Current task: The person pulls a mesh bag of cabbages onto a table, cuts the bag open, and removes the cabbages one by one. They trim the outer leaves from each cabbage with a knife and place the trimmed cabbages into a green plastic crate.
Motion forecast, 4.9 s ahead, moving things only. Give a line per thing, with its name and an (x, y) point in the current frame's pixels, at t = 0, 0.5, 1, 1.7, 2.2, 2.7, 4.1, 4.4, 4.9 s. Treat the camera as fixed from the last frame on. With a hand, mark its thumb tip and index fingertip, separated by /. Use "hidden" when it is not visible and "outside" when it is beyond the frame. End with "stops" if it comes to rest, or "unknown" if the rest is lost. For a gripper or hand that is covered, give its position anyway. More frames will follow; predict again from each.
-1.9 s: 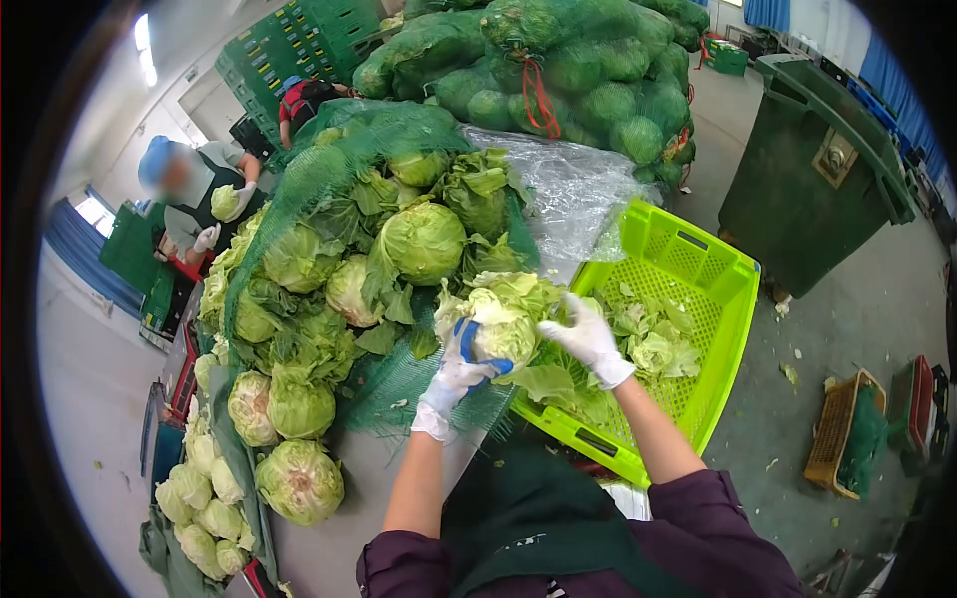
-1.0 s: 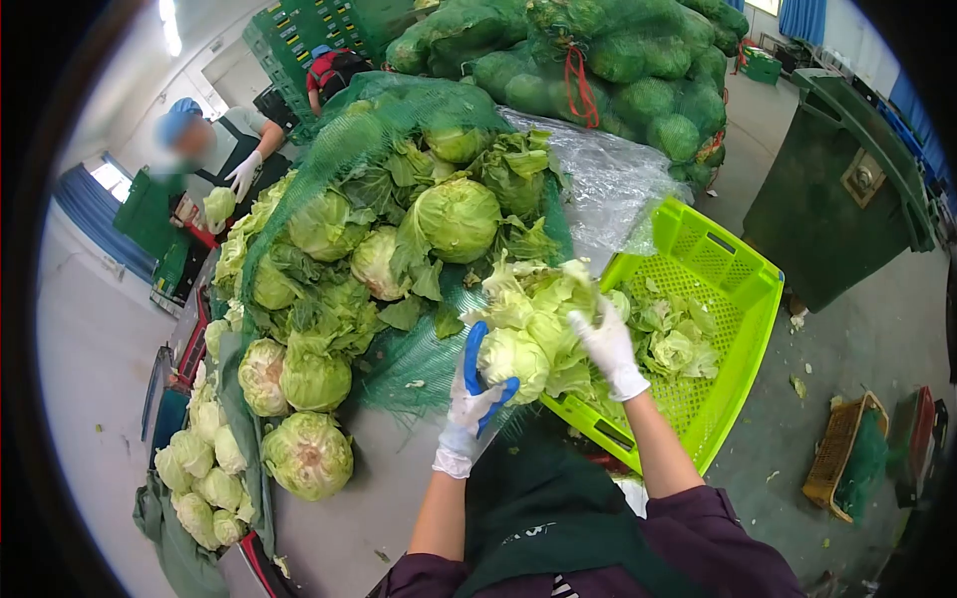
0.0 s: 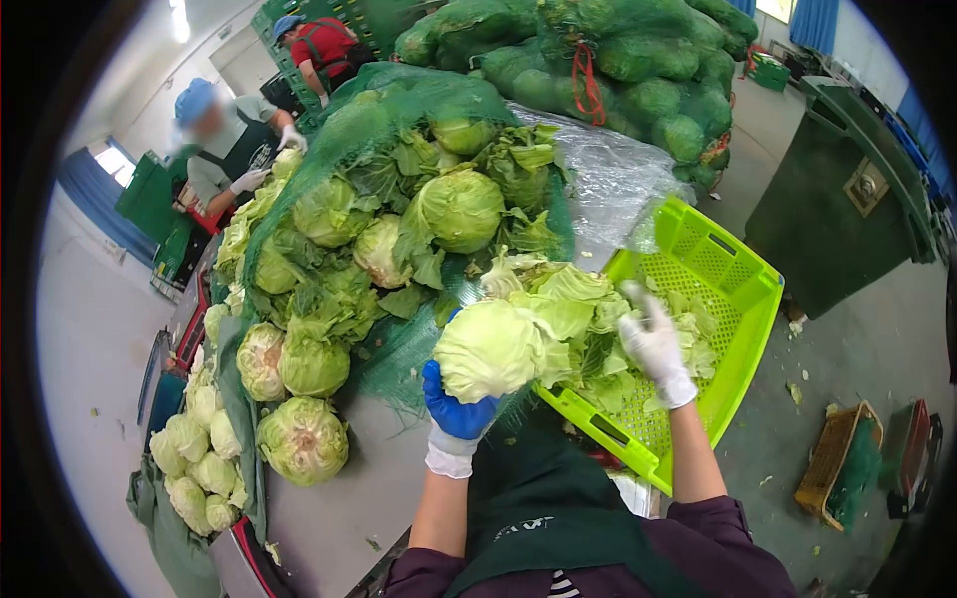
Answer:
small pale cabbage: (487, 351) (494, 368) (483, 346) (179, 445) (193, 369) (217, 320) stops
large leafy cabbage: (304, 440) (304, 440) (304, 440) (304, 440) (304, 440) (303, 441) (530, 328) (534, 328) (527, 333)
curved knife: (620, 282) (637, 274) (623, 307) hidden hidden hidden hidden (589, 263) hidden
left hand: (426, 363)/(460, 326) (429, 367)/(479, 338) (420, 371)/(467, 332) (168, 456)/(173, 438) (182, 374)/(181, 371) (239, 428)/(250, 420) (519, 332)/(522, 290) (540, 321)/(521, 279) (524, 306)/(508, 271)
right hand: (617, 322)/(641, 288) (607, 343)/(617, 324) (608, 340)/(616, 328) (522, 357)/(560, 309) (568, 348)/(579, 321) (659, 302)/(667, 295) (560, 339)/(569, 273) (587, 283)/(590, 274) (566, 297)/(599, 266)

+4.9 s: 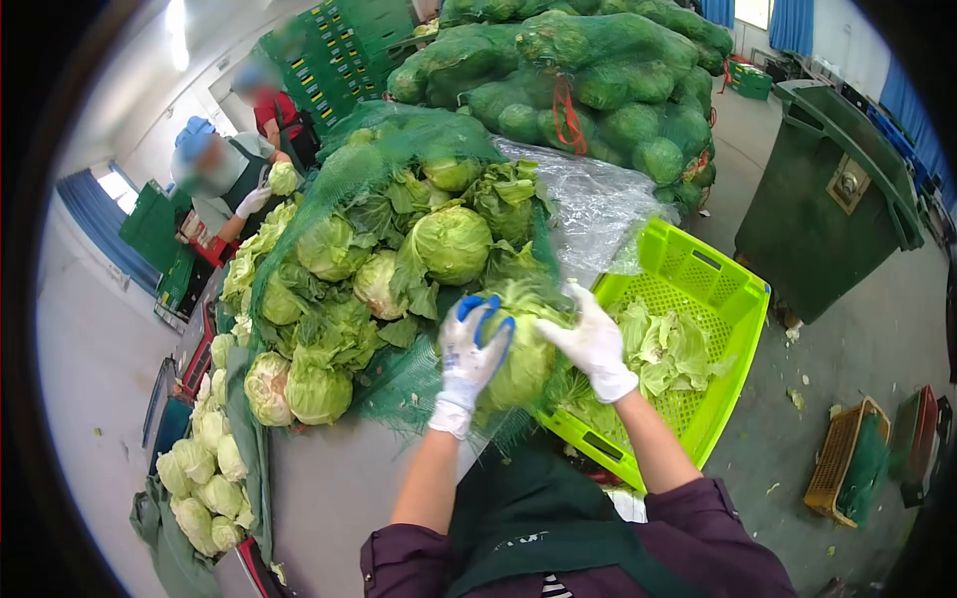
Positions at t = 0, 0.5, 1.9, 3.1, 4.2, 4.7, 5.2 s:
large leafy cabbage: (516, 356) (493, 368) (506, 348) (524, 322) (522, 336) (481, 357) (506, 335)
left hand: (510, 330)/(494, 299) (470, 357)/(452, 332) (512, 295)/(492, 280) (537, 329)/(510, 282) (522, 347)/(498, 301) (462, 362)/(438, 346) (499, 333)/(475, 306)
right hand: (548, 319)/(579, 289) (627, 324)/(644, 313) (558, 351)/(559, 350) (553, 332)/(577, 300) (541, 322)/(570, 297) (618, 302)/(641, 303) (534, 350)/(553, 331)

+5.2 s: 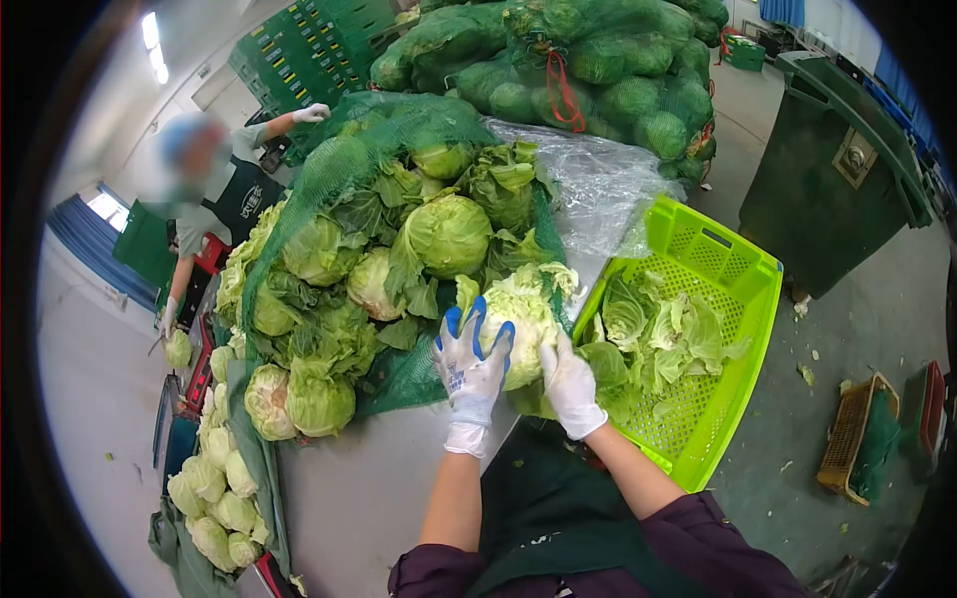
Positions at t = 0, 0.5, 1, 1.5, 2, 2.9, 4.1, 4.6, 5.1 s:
large leafy cabbage: (513, 332) (494, 351) (493, 354) (509, 331) (481, 346) (515, 320) (511, 347) (507, 349) (519, 355)
curved knife: hidden hidden hidden (519, 314) (559, 289) (534, 310) hidden (532, 290) hidden
left hand: (506, 334)/(477, 305) (483, 357)/(464, 318) (484, 359)/(461, 323) (510, 332)/(478, 302) (455, 346)/(436, 320) (514, 316)/(495, 293) (507, 346)/(484, 309) (521, 349)/(494, 297) (546, 397)/(536, 351)
right hand: (544, 348)/(563, 325) (579, 308)/(612, 275) (567, 291)/(585, 283) (536, 327)/(553, 303) (546, 305)/(555, 305) (552, 328)/(571, 304) (531, 323)/(543, 295) (534, 320)/(540, 306) (530, 325)/(556, 271)

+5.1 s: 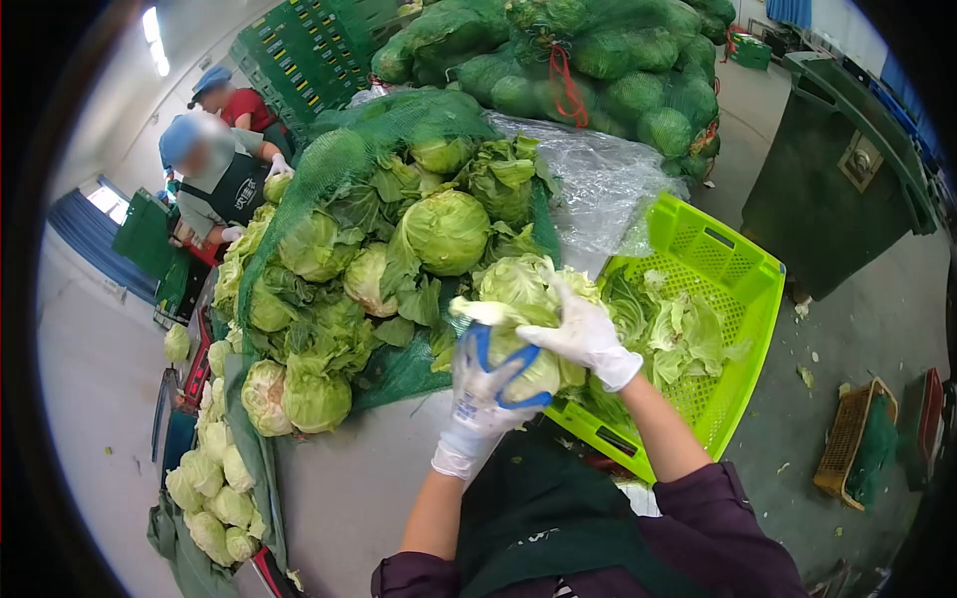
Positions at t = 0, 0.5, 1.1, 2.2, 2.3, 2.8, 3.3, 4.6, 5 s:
large leafy cabbage: (516, 356) (510, 383) (484, 358) (530, 357) (526, 356) (520, 358) (486, 358) (525, 326) (493, 346)
curved knife: hidden hidden (530, 318) (589, 299) (604, 305) (548, 307) hidden hidden hidden
left hand: (542, 398)/(533, 353) (534, 416)/(514, 373) (463, 336)/(447, 310) (497, 343)/(493, 318) (487, 341)/(485, 318) (524, 366)/(496, 311) (465, 344)/(447, 322) (528, 349)/(493, 297) (489, 377)/(455, 329)
right hand: (527, 325)/(555, 271) (609, 314)/(621, 321) (513, 365)/(527, 337) (588, 305)/(594, 311) (580, 319)/(598, 307) (542, 352)/(538, 338) (622, 304)/(646, 283) (562, 297)/(567, 283) (592, 283)/(586, 309)

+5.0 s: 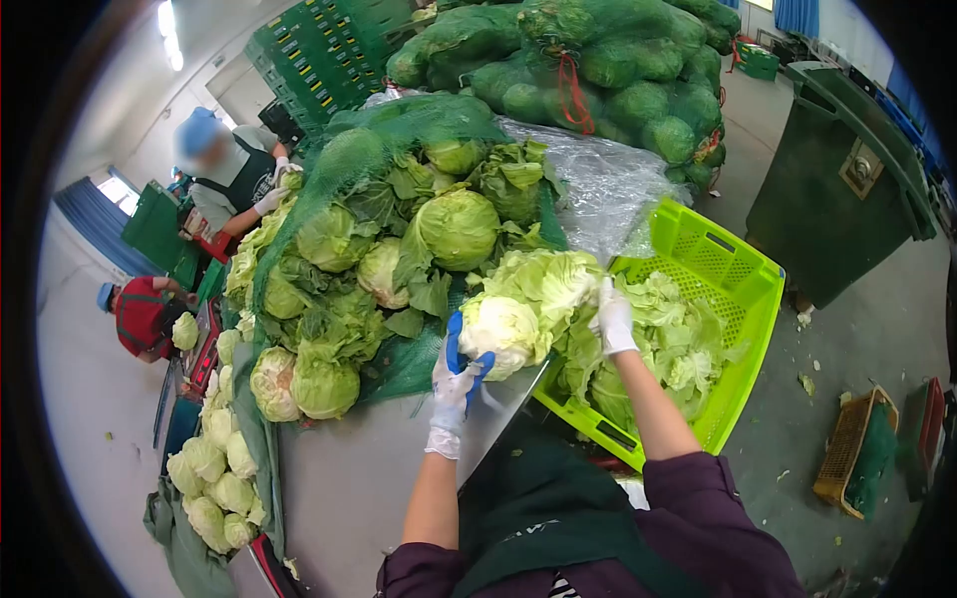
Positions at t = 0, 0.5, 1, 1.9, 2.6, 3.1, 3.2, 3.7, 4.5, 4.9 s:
large leafy cabbage: (499, 335) (510, 335) (508, 332) (521, 350) (517, 391) (505, 383) (506, 380) (507, 382) (504, 409) (309, 419)
curved knife: hidden (538, 302) (545, 331) (540, 341) (532, 338) (609, 302) (580, 315) (608, 298) (512, 344) (522, 306)
left hand: (495, 364)/(464, 318) (506, 364)/(472, 316) (528, 368)/(498, 308) (492, 370)/(474, 334) (460, 387)/(500, 364) (455, 411)/(459, 362) (462, 425)/(454, 359) (449, 408)/(469, 366) (432, 435)/(452, 378) (263, 467)/(259, 427)
right hand: (595, 281)/(589, 306) (536, 345)/(545, 342) (524, 341)/(538, 323) (546, 372)/(566, 338) (533, 391)/(536, 339) (582, 359)/(590, 357) (565, 367)/(573, 364) (612, 354)/(612, 360) (526, 395)/(532, 392) (530, 350)/(532, 349)

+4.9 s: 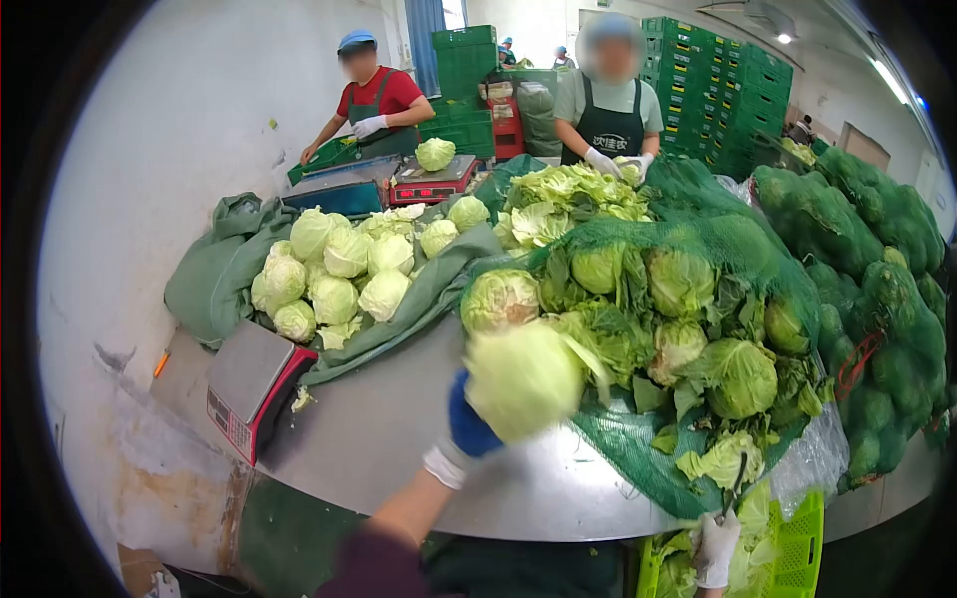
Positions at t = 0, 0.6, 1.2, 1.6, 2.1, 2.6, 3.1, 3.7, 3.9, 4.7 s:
large leafy cabbage: (523, 380) (419, 221) stops
green cabbage: (565, 338) (565, 338) (590, 416) (634, 458) (683, 505) (705, 486) (705, 467) (688, 475) (684, 484) (713, 502)
curved knife: (736, 486) (751, 544) (713, 516) (670, 483) (740, 483) (719, 516) (719, 473) (701, 506) (720, 491) (755, 505)
left hand: (492, 403)/(514, 357) (415, 226)/(426, 221) (575, 445)/(588, 402) (620, 479)/(636, 424) (673, 534)/(697, 474) (719, 486)/(729, 449) (736, 446)/(732, 431) (688, 467)/(693, 431) (674, 480)/(682, 441) (725, 524)/(746, 476)
right hand: (706, 515)/(708, 516) (736, 547)/(727, 558) (780, 576)/(782, 573) (648, 502)/(656, 486) (718, 501)/(702, 521) (706, 530)/(713, 529) (698, 506)/(703, 504) (691, 516)/(707, 505) (692, 520)/(707, 494) (748, 511)/(756, 508)

